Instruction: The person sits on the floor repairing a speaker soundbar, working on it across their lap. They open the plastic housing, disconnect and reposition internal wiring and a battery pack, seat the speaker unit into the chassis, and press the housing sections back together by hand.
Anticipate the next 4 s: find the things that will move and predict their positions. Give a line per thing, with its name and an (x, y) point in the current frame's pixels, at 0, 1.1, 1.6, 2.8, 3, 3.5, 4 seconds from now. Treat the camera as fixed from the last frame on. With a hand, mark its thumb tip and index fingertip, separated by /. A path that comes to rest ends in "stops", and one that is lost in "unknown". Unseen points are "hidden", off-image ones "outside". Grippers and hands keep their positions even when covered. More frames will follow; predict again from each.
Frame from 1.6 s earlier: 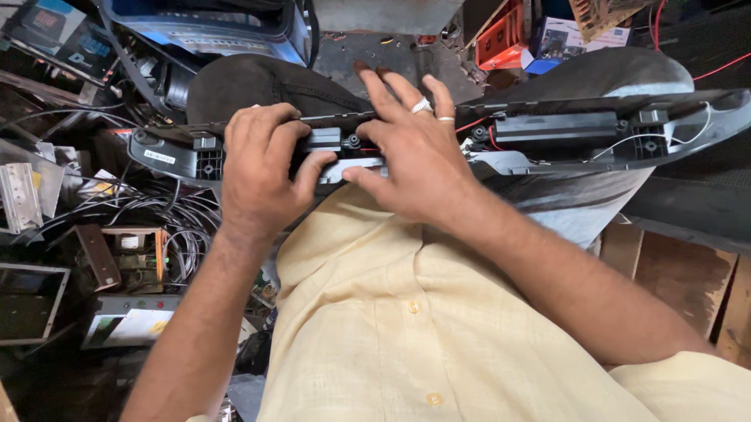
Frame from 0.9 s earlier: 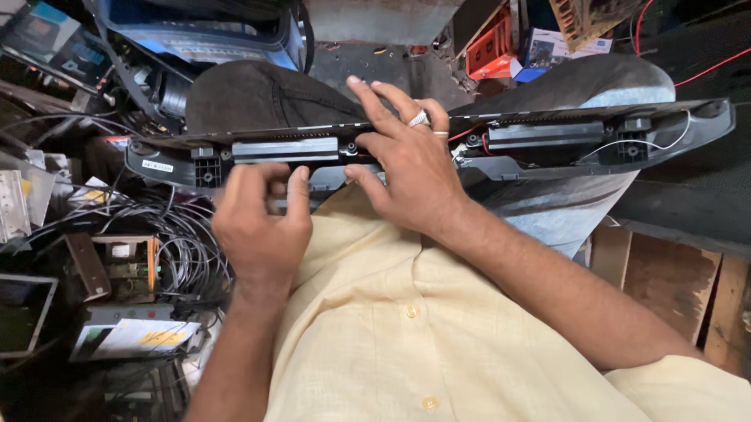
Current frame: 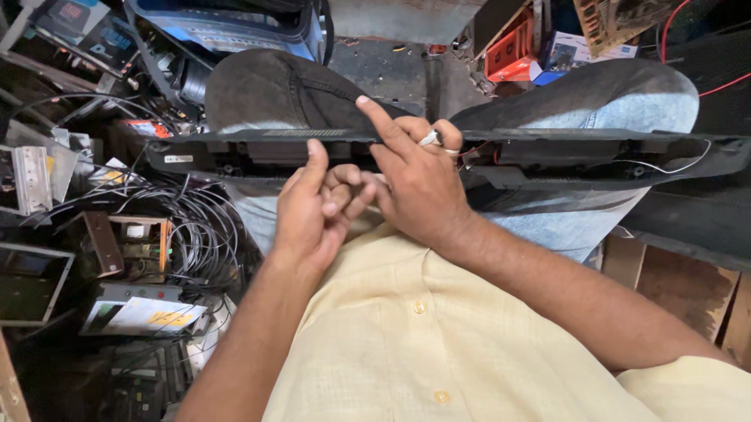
long black plastic speaker housing: (446, 161) (445, 163) (446, 175) (438, 171) (437, 171) (438, 175) (438, 168)
red and black speaker wires with connector: (472, 155) (472, 155) (472, 155) (470, 172) (473, 173) (474, 177) (467, 174)
left hand: (305, 150)/(339, 174) (325, 185)/(340, 190) (315, 211)/(330, 218) (450, 191)/(447, 175) (452, 184)/(449, 176) (450, 187)/(450, 180) (434, 216)/(440, 182)
right hand: (373, 187)/(379, 164) (394, 194)/(417, 172) (426, 197)/(429, 184) (469, 194)/(472, 176) (471, 198)/(477, 182) (467, 199)/(471, 182) (454, 178)/(454, 175)

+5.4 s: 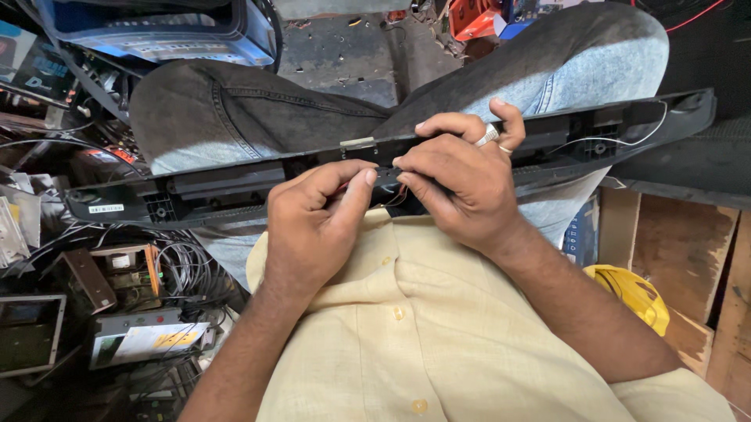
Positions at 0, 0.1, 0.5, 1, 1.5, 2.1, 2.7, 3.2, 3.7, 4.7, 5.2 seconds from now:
red and black speaker wires with connector: (394, 191) (396, 191) (395, 190) (397, 192) (398, 191) (382, 187) (383, 174) (373, 173) (388, 174) stops
left hand: (367, 175)/(368, 166) (368, 176)/(370, 168) (368, 177)/(369, 163) (370, 181)/(373, 165) (380, 182)/(383, 164) (348, 197)/(356, 170) (365, 189)/(364, 170) (373, 208)/(373, 176) (379, 211)/(387, 167) outside unknown
right hand: (398, 175)/(402, 169) (398, 175)/(402, 169) (395, 177)/(399, 171) (399, 176)/(402, 169) (399, 175)/(403, 169) (419, 159)/(408, 152) (400, 166)/(404, 159) (381, 174)/(390, 170) (393, 185)/(400, 169) (391, 177)/(396, 146) (432, 187)/(436, 166)

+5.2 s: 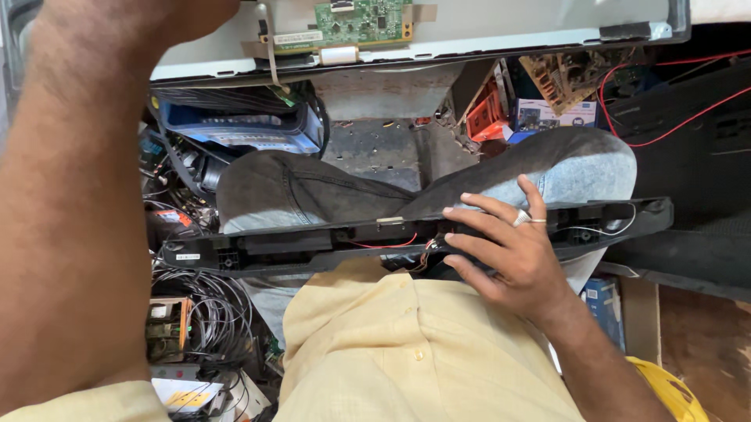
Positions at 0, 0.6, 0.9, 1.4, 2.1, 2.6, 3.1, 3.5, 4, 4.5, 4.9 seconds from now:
small green circuit board with grey cable: (285, 96) (268, 94) (259, 93) (256, 94) (251, 87) (254, 88) (317, 202) (368, 293) (421, 260) (424, 260) (433, 269)
right hand: (448, 261)/(452, 245) (447, 264)/(449, 244) (447, 263)/(450, 245) (448, 262)/(452, 246) (449, 261)/(454, 246) (450, 260)/(454, 245) (450, 262)/(456, 236) (438, 281)/(444, 239) (423, 271)/(436, 233) (434, 267)/(438, 246) (441, 271)/(446, 253)

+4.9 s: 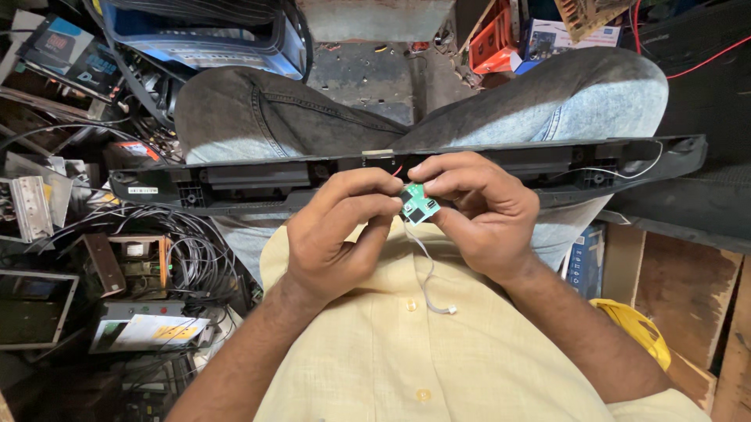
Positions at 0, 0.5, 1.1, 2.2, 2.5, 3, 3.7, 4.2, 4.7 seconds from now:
small green circuit board with grey cable: (417, 204) (386, 199) (382, 198) (378, 158) (378, 158) (375, 156) (381, 143) stops
left hand: (392, 207)/(391, 199) (367, 207)/(362, 197) (352, 200)/(359, 178) (363, 164)/(360, 153) (363, 162)/(358, 152) (362, 163)/(359, 148) (367, 152)/(365, 137) (366, 153)/(365, 140) (360, 158)/(361, 142)
right hand: (426, 207)/(433, 186) (417, 199)/(424, 180) (404, 204)/(409, 193) (401, 196)/(404, 157) (401, 198)/(405, 158) (404, 199)/(391, 155) (409, 190)/(396, 143) stops

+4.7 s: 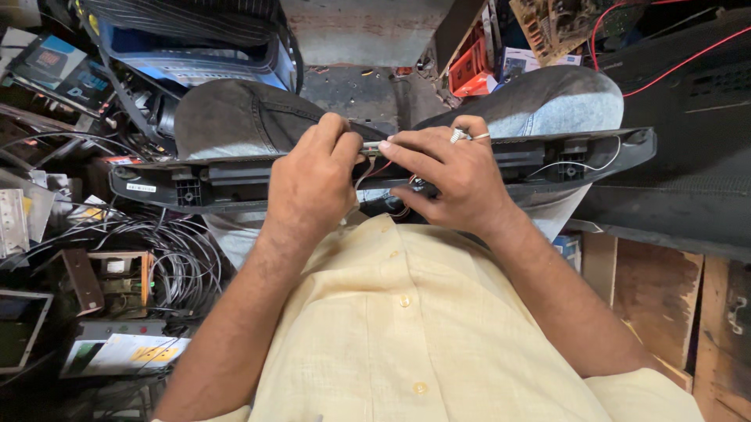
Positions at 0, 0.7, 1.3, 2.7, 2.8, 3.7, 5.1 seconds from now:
left hand: (354, 163)/(355, 147) (351, 156)/(351, 144) (356, 161)/(355, 146) (362, 164)/(358, 153) (363, 162)/(359, 150) (361, 162)/(357, 150) (354, 194)/(369, 157)
right hand: (400, 192)/(385, 150) (387, 155)/(389, 147) (386, 154)/(386, 144) (391, 163)/(390, 154) (390, 161)/(389, 151) (392, 162)/(389, 149) (403, 190)/(390, 160)

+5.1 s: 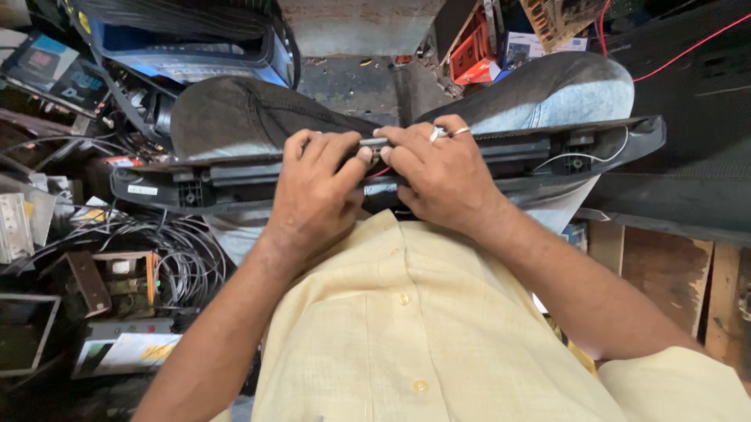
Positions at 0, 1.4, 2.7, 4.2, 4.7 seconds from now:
long black plastic speaker housing: (385, 170) (336, 106) outside outside outside
small green circuit board with grey cable: (374, 150) (352, 91) hidden hidden hidden
left hand: (353, 190)/(367, 152) (306, 143)/(318, 74) unknown
right hand: (403, 184)/(388, 154) (507, 127)/(504, 82) unknown

